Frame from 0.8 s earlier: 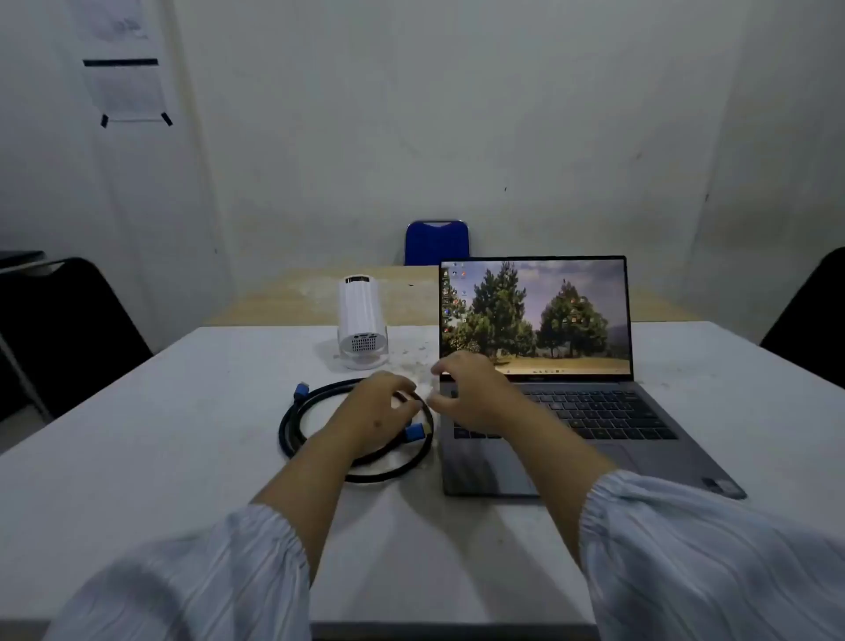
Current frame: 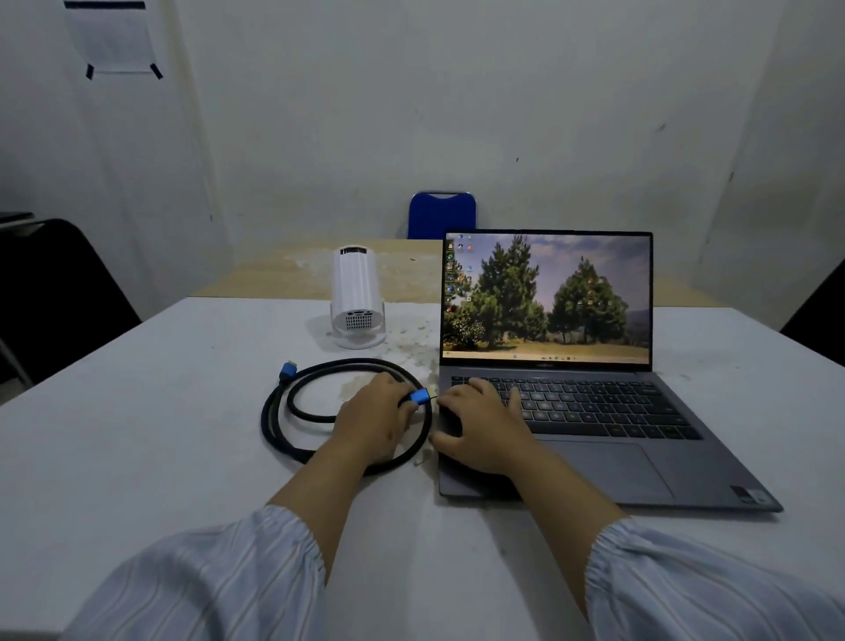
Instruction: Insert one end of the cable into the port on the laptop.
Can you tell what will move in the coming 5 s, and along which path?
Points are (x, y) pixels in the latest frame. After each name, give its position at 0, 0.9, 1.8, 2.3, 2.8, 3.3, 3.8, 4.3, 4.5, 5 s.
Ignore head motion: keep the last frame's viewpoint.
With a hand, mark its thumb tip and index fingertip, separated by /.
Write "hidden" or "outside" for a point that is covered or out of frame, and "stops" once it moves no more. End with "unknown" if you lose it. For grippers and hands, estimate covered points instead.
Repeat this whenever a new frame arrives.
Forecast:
black cable with blue plugs: (345, 415) (352, 400) (350, 398) (332, 400) (332, 399) stops
left hand: (413, 396)/(412, 387) (418, 387)/(427, 372) (420, 385)/(427, 383) (417, 389)/(426, 379) (420, 385)/(431, 379) (424, 384)/(423, 379) (426, 384)/(429, 380) (429, 388)/(434, 381) (427, 386)/(432, 379) (418, 376)/(418, 367)
right hand: (429, 430)/(434, 396) (425, 433)/(442, 375) (426, 431)/(440, 367) (426, 430)/(440, 367) (426, 430)/(440, 367) (424, 429)/(438, 367) (425, 429)/(437, 368) (424, 428)/(437, 371) (425, 429)/(436, 368) (415, 411)/(438, 383)

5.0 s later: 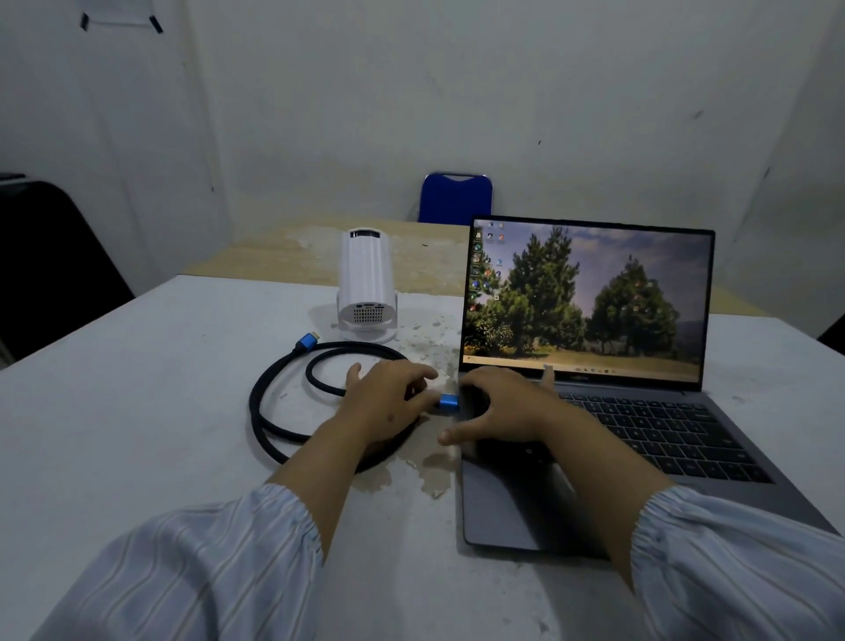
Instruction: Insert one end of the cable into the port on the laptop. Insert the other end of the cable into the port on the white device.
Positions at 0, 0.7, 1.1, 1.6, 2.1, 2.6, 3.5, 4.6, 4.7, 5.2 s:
black cable with blue plugs: (341, 403) (345, 415) (350, 420) (359, 407) (367, 400) (370, 400) (371, 402) (377, 401) (374, 397) (373, 390)
left hand: (436, 385)/(435, 373) (279, 365)/(279, 338) (297, 350)/(315, 331) (329, 300)/(332, 292) (361, 284)/(343, 257) (363, 274)/(346, 266) (362, 267)/(349, 274) (366, 272)/(349, 271) (365, 270)/(350, 268) (363, 278)/(358, 288)
right hand: (433, 431)/(457, 394) (329, 371)/(338, 353) (326, 334)/(333, 349) (373, 303)/(370, 315) (381, 296)/(380, 305) (387, 291)/(385, 302) (374, 289)/(366, 293) (367, 290)/(367, 301) (375, 279)/(383, 295) (367, 282)/(378, 285)

